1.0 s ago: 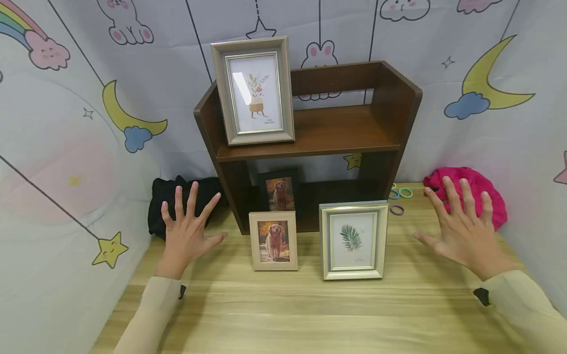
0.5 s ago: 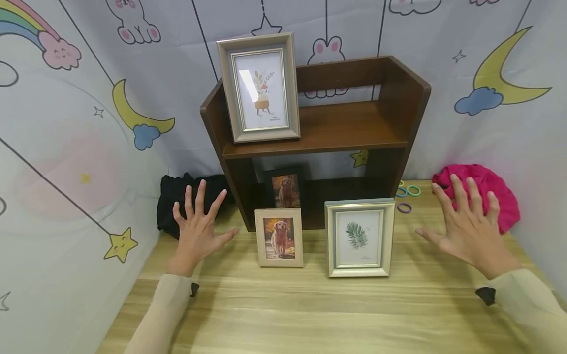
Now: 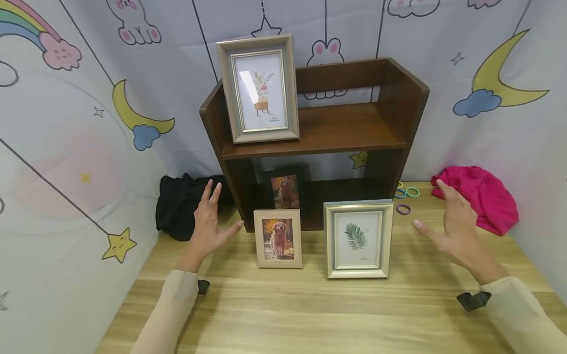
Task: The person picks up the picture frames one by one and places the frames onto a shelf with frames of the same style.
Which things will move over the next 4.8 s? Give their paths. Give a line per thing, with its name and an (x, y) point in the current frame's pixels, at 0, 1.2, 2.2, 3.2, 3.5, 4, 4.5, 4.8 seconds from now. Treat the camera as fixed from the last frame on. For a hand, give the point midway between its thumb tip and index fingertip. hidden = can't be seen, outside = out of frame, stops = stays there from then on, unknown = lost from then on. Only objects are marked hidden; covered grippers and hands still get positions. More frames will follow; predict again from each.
cream picture frame with green leaf print: (358, 239) (358, 239) (358, 239) (358, 239) (361, 234) (363, 224) (366, 211) (369, 200)
right hand: (424, 200) (395, 216) (381, 214) (380, 215) (384, 211) (388, 201) (393, 185) (397, 173)

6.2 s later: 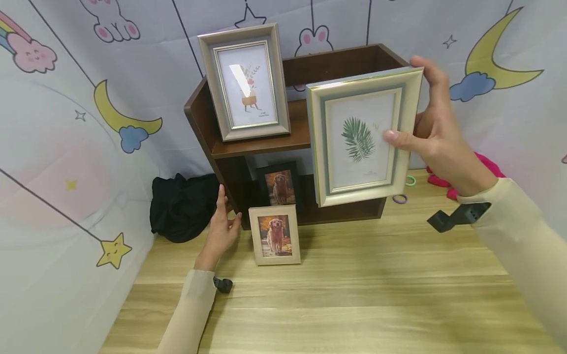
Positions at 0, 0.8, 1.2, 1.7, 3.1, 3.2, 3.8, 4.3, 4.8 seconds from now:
cream picture frame with green leaf print: (363, 139) (361, 105) (356, 80) (346, 74) (332, 71) stops
right hand: (398, 100) (399, 64) (394, 42) (383, 32) (363, 32) (362, 32) (364, 31) (367, 35) (374, 48)

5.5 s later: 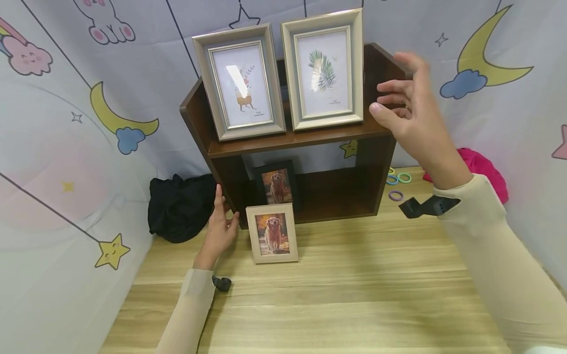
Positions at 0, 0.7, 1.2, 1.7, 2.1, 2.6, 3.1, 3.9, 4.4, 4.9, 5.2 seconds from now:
right hand: (380, 82) (392, 135) (393, 162) (385, 173) (380, 180) (380, 182) stops

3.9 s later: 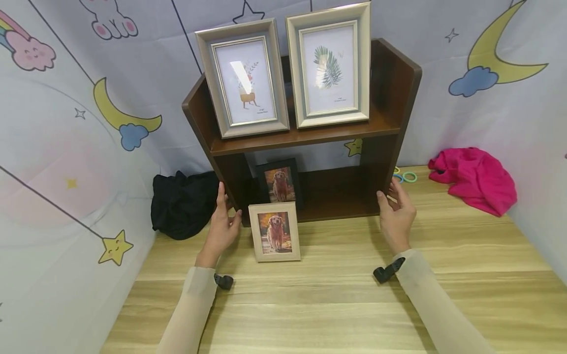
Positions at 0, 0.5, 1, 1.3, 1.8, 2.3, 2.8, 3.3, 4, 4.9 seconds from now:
left hand: (232, 197) (231, 197) (231, 197) (228, 195) (230, 198) (250, 207) (258, 211) (260, 213) (260, 213) (265, 218)

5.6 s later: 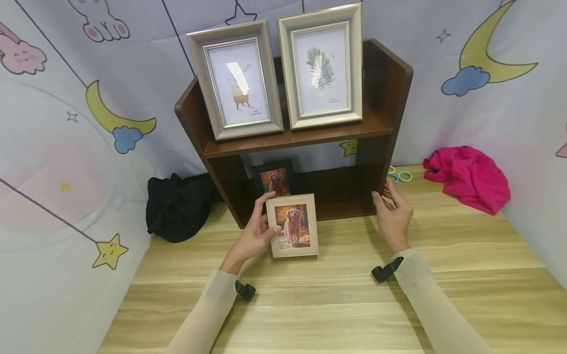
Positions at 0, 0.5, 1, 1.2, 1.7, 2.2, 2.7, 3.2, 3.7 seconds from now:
small beige picture frame with dog photo: (292, 226) (307, 215) (317, 205) (323, 201) (331, 189) (335, 183) (338, 181) (335, 178) (334, 177)
left hand: (277, 209) (291, 197) (301, 187) (306, 183) (316, 173) (319, 168) (323, 166) (321, 164) (320, 162)

